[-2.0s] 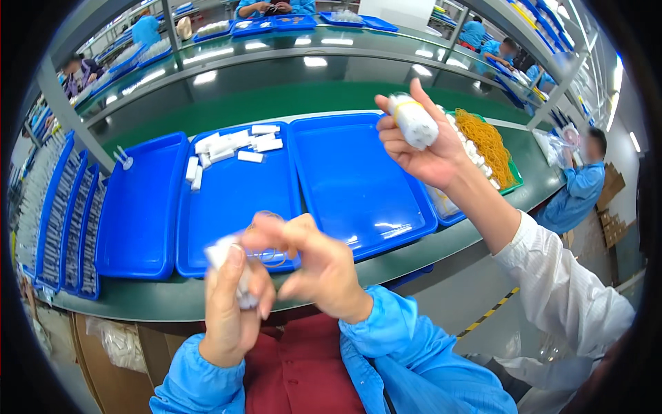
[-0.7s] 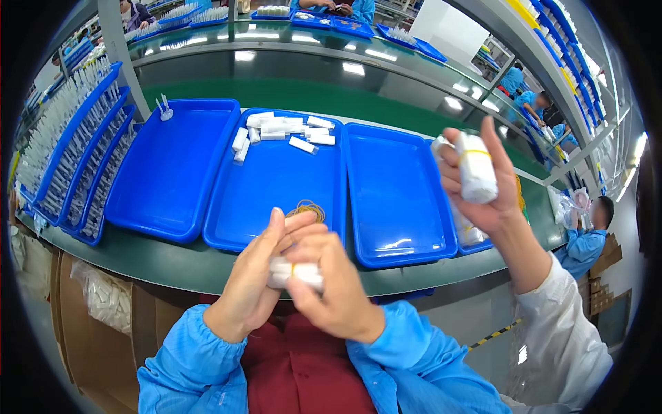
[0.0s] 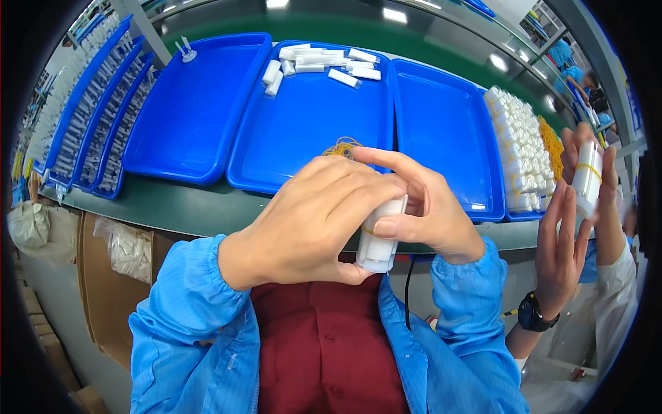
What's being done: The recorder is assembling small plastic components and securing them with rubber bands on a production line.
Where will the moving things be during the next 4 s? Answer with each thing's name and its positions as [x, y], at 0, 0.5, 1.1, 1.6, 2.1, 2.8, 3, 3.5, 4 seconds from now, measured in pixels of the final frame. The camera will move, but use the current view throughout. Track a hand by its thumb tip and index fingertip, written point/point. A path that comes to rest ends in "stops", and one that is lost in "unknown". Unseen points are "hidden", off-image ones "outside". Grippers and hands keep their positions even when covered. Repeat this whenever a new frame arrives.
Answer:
banded bundle of white plastic parts: [381, 234] [376, 213] [365, 215] [366, 216] [365, 216] [365, 217] [361, 220] [363, 221] [394, 212]
left hand: [359, 257]/[404, 188] [350, 240]/[389, 168] [342, 242]/[375, 174] [341, 244]/[383, 177] [336, 244]/[380, 177] [338, 245]/[381, 182] [337, 247]/[375, 188] [340, 250]/[375, 191] [354, 255]/[372, 155]
right hand: [371, 230]/[359, 154] [374, 214]/[371, 162] [364, 212]/[359, 171] [359, 217]/[359, 168] [357, 215]/[356, 173] [357, 216]/[356, 173] [354, 218]/[353, 173] [354, 222]/[354, 175] [413, 198]/[379, 159]

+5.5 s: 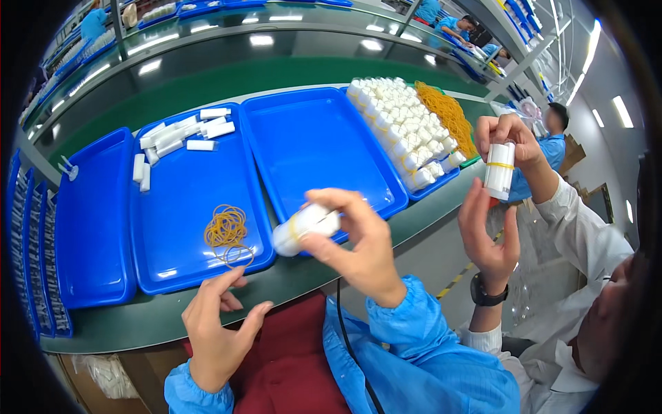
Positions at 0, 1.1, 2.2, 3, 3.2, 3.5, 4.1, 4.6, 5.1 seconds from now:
banded bundle of white plastic parts: [305, 229] [459, 188] hidden hidden hidden hidden hidden hidden hidden
clear pronged plastic base: [69, 170] [69, 170] [69, 170] [69, 170] [69, 168] [68, 165] [194, 288] [230, 311] [222, 300]
white plastic wedge piece: [201, 145] [201, 145] [201, 145] [204, 172] [186, 182] [216, 197] [234, 228] [262, 246] [248, 288]
left hand: [260, 305]/[236, 272] [233, 296]/[230, 283] [234, 296]/[229, 282] [102, 221]/[98, 217] [76, 178]/[72, 165] [68, 175]/[67, 165] [202, 315]/[198, 304] [250, 326]/[246, 314] [239, 319]/[234, 315]
right hand: [300, 242]/[309, 195] [468, 193]/[473, 191] [437, 202]/[433, 196] [218, 179]/[216, 166] [198, 186]/[200, 176] [213, 202]/[214, 192] [236, 204]/[219, 197] [263, 219]/[245, 207] [245, 269]/[227, 249]

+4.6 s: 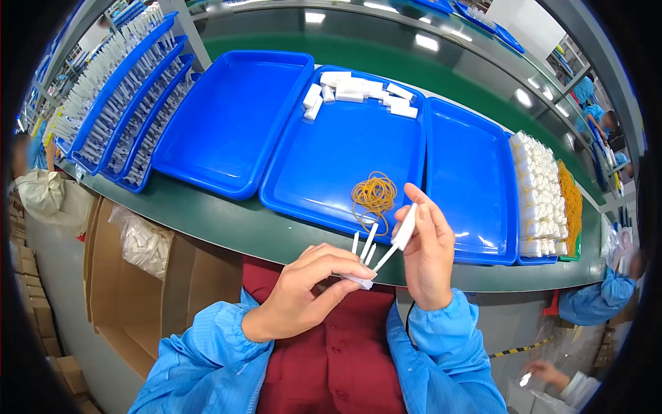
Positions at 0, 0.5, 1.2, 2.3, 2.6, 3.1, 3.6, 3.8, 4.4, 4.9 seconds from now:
clear pronged plastic base: [362, 264] [359, 251] [321, 223] [333, 232] [313, 218] [335, 236] [336, 240] [319, 233] [315, 216] [355, 243]
white plastic wedge piece: [404, 228] [380, 253] [338, 215] [345, 230] [329, 211] [329, 222] [331, 216] [313, 214] [304, 201] hidden
white plastic wedge piece: [403, 111] [403, 111] [384, 137] [352, 212] [320, 208] [356, 228] hidden hidden hidden hidden
white plastic wedge piece: [397, 101] [397, 101] [397, 101] [397, 101] [396, 113] [379, 179] [365, 232] [339, 222] [336, 211] hidden
white plastic wedge piece: [399, 92] [399, 92] [399, 92] [399, 92] [399, 92] [399, 92] [399, 92] [399, 92] [405, 135] [358, 218]
left hand: [355, 286]/[365, 274] [347, 274]/[356, 270] [329, 254]/[332, 234] [336, 256]/[327, 241] [321, 244]/[318, 233] [336, 268]/[353, 255] [340, 261]/[334, 241] [326, 255]/[317, 240] [317, 247]/[325, 236] [348, 271]/[359, 255]
right hand: [424, 207]/[408, 188] [393, 238]/[383, 212] [386, 138]/[389, 123] [360, 200]/[360, 179] [408, 123]/[403, 108] [384, 166]/[379, 152] [364, 230]/[378, 191] [362, 184]/[360, 161] [412, 122]/[406, 135] [371, 222]/[379, 226]

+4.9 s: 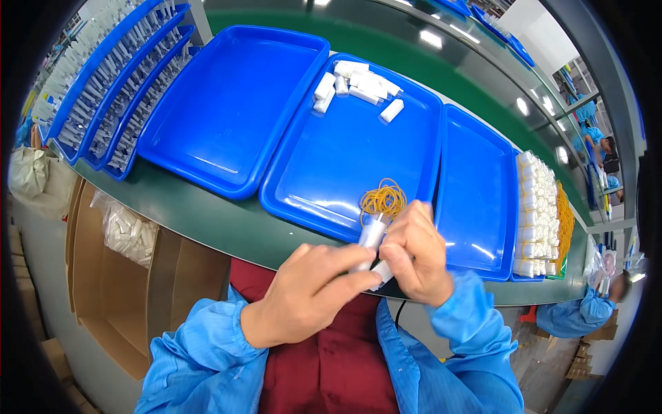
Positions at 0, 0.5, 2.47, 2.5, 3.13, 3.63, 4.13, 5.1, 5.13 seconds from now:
clear pronged plastic base: [372, 267] [344, 292] [335, 281] [332, 270] [351, 276] [345, 257] [350, 254] [369, 275] [368, 273]
yellow rubber band: hidden hidden [404, 210] [384, 230] [408, 258] [327, 268] [415, 262] [369, 275] [368, 276]
left hand: [356, 288]/[371, 274] [366, 309]/[372, 279] [361, 251]/[343, 245] [356, 252]/[340, 247] [375, 288]/[364, 272] [377, 295]/[359, 281] [392, 270]/[370, 170] [366, 313]/[364, 226] [366, 313]/[364, 228]
right hand: [385, 239]/[392, 242] [336, 324]/[350, 251] [424, 180]/[444, 137] [409, 193]/[428, 143] [390, 260]/[450, 208] [385, 324]/[381, 303] [452, 307]/[408, 182] [359, 303]/[381, 252] [358, 303]/[380, 254]

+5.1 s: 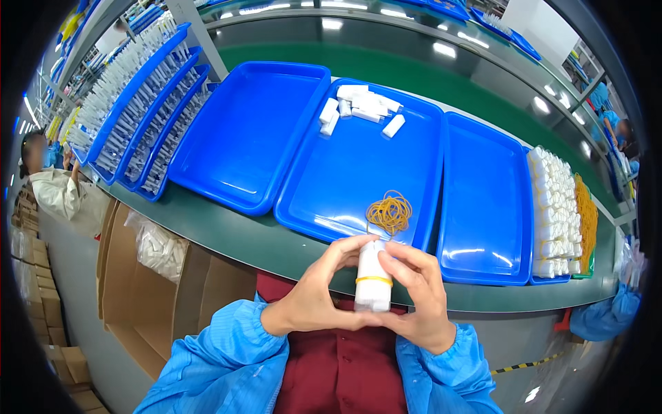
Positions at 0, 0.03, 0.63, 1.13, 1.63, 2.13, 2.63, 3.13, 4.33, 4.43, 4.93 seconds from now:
clear pronged plastic base: [373, 279] [373, 278] [429, 230] [407, 247] [416, 256] [590, 309] [568, 268] hidden hidden hidden hidden
yellow rubber band: [373, 279] [373, 280] [445, 216] [416, 242] [425, 253] [589, 319] hidden hidden hidden hidden hidden
banded bundle of white plastic parts: hidden hidden hidden hidden hidden hidden hidden [568, 240] [580, 241] stops
left hand: [372, 317]/[368, 235] [372, 317]/[368, 236] [367, 274]/[371, 229] [388, 279]/[386, 237] [390, 275]/[400, 250] [352, 233]/[366, 196] [365, 242]/[390, 219] [374, 245]/[403, 222] [361, 262]/[376, 238] [361, 262]/[376, 238] [365, 262]/[382, 238]
right hand: [366, 308]/[379, 256] [366, 308]/[379, 257] [462, 201]/[441, 193] [439, 229]/[433, 215] [438, 245]/[436, 231] [590, 330]/[591, 326] [565, 265]/[571, 261] [564, 239]/[567, 242] [588, 243]/[588, 247] stops

